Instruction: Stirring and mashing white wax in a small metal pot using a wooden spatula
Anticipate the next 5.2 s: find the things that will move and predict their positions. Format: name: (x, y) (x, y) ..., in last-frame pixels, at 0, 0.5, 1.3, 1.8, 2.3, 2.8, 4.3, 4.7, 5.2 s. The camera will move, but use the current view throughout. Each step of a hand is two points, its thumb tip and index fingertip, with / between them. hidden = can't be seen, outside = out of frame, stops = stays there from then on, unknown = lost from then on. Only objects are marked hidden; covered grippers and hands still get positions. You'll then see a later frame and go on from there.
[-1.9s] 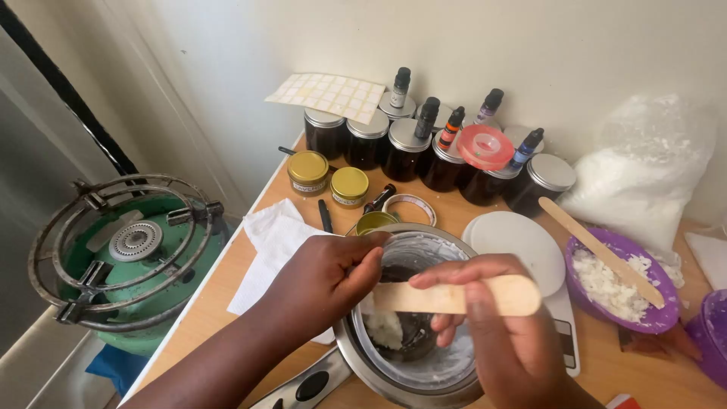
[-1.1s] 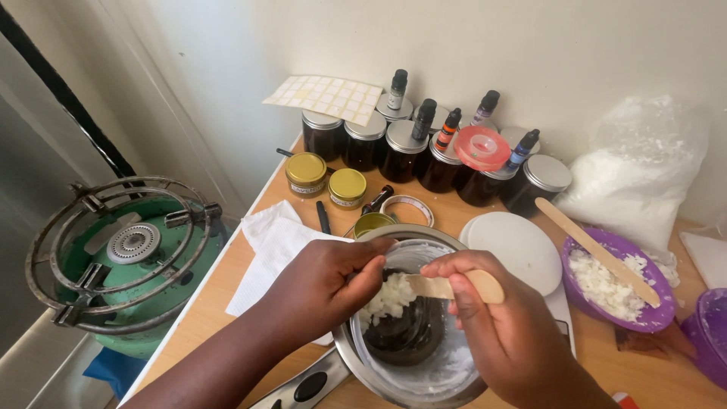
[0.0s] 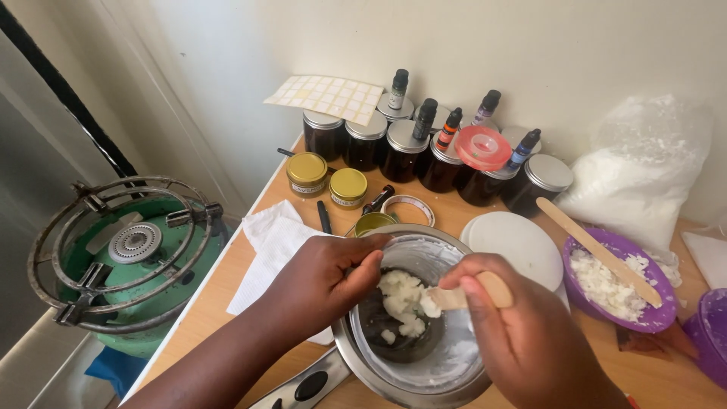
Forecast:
wooden spatula: (466, 295) (475, 285) (453, 283) (445, 276) (436, 297) (457, 280) (423, 312) (451, 284) (442, 282)
clear plastic jug: (416, 316) (413, 286) (425, 301) (419, 303) stops
left hand: (380, 256)/(401, 247) (369, 243)/(380, 222) (389, 248)/(413, 230) (384, 251)/(410, 234) stops
right hand: (469, 284)/(449, 291) (483, 275)/(468, 250) (456, 257)/(433, 261) (456, 257)/(432, 269) (451, 276)/(423, 288) (479, 287)/(451, 271) (432, 292)/(404, 304) (451, 292)/(432, 275) (449, 292)/(419, 275)

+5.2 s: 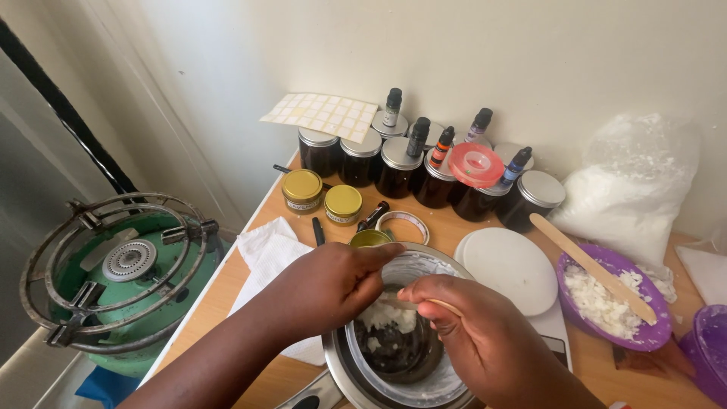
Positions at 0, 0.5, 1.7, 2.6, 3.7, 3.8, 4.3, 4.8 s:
wooden spatula: (434, 303) (465, 304) (454, 315) (438, 327) (442, 305) (433, 305) (426, 333) (425, 316)
right hand: (441, 314)/(411, 297) (481, 274)/(458, 290) (456, 297)/(438, 314) (441, 299)/(428, 323) (446, 312)/(420, 302) (454, 294)/(422, 294) (433, 296)/(417, 331) (443, 315)/(415, 308)

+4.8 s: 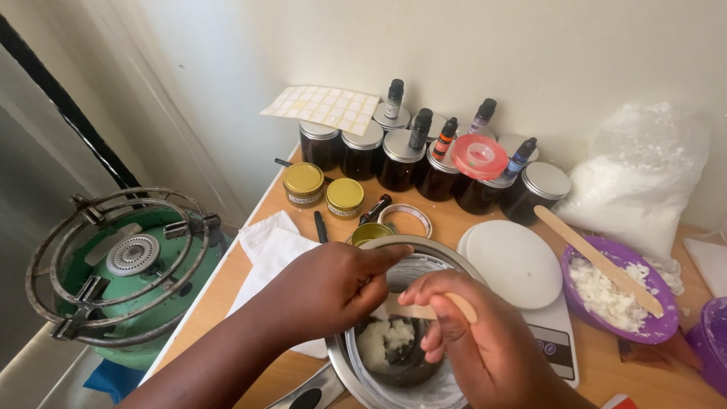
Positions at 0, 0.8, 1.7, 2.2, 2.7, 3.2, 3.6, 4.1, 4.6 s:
wooden spatula: (427, 309) (436, 310) (454, 318) (425, 305) (434, 337) (437, 308) (438, 300) (423, 314) (450, 295)
right hand: (445, 308)/(417, 301) (442, 322)/(413, 312) (453, 316)/(432, 318) (444, 296)/(413, 297) (438, 312)/(424, 334) (446, 315)/(419, 307) (472, 274)/(448, 291) (444, 285)/(417, 303) (452, 293)/(433, 297)

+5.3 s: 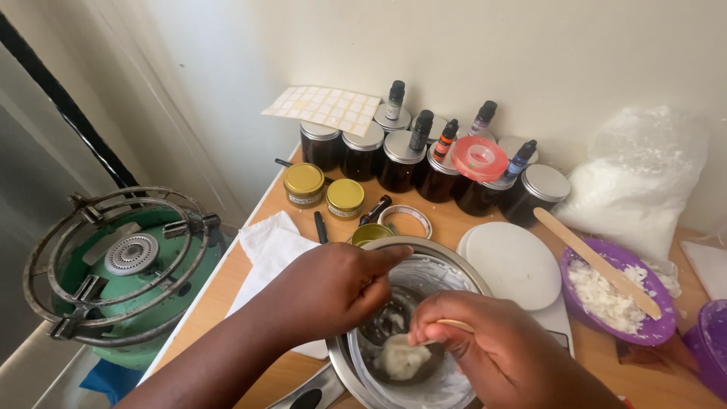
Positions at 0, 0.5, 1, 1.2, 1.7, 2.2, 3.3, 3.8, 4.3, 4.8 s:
wooden spatula: (443, 329) (455, 327) (439, 327) (449, 319) (435, 327) (430, 339) (538, 243) (595, 242) (499, 269) (537, 239)
right hand: (435, 328)/(418, 342) (467, 299)/(443, 325) (435, 328)/(428, 336) (468, 302)/(438, 319) (437, 333)/(439, 343) (435, 306)/(421, 335) (579, 203)/(576, 202) (683, 194)/(660, 190) (555, 204)/(534, 220) (603, 180)/(582, 195)

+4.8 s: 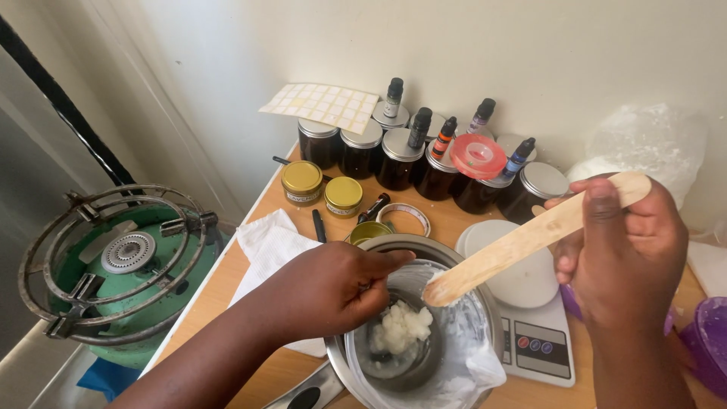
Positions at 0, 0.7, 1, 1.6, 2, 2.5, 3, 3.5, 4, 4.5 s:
wooden spatula: (536, 236) (594, 249) (584, 268) (538, 249) (483, 283) (470, 318) (583, 263) (549, 249) (545, 263) (467, 297)
right hand: (603, 178)/(581, 193) (712, 201)/(667, 195) (643, 232)/(619, 222) (605, 230)/(598, 220) (528, 276)/(494, 282) (471, 318)/(466, 324) (658, 228)/(628, 219) (603, 224)/(605, 221) (590, 230)/(585, 237) (512, 283)/(492, 291)

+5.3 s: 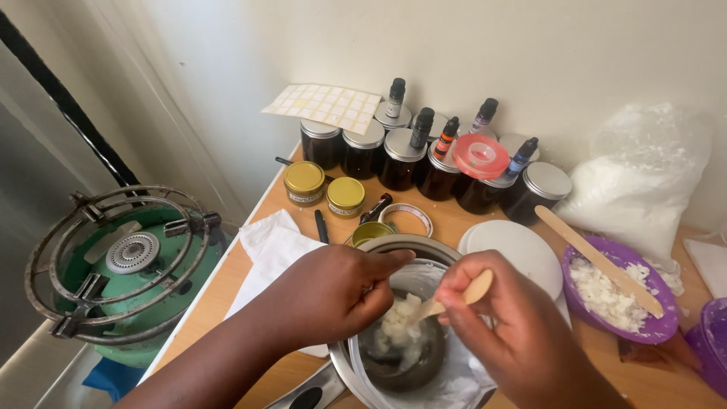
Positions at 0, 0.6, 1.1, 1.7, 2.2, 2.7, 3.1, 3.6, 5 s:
wooden spatula: (454, 297) (438, 335) (417, 330) (418, 302) (473, 314) (454, 336) (449, 334) hidden (431, 331)
left hand: (380, 287)/(414, 259) (380, 288)/(415, 259) (378, 285)/(415, 260) (381, 287)/(418, 278) (379, 288)/(414, 260) stops
right hand: (446, 297)/(452, 295) (439, 324)/(445, 339) (430, 322)/(422, 340) (421, 293)/(418, 298) (500, 290)/(482, 300) (454, 324)/(439, 337) (453, 318)/(436, 333) (456, 391)/(415, 364) (439, 307)/(418, 315)

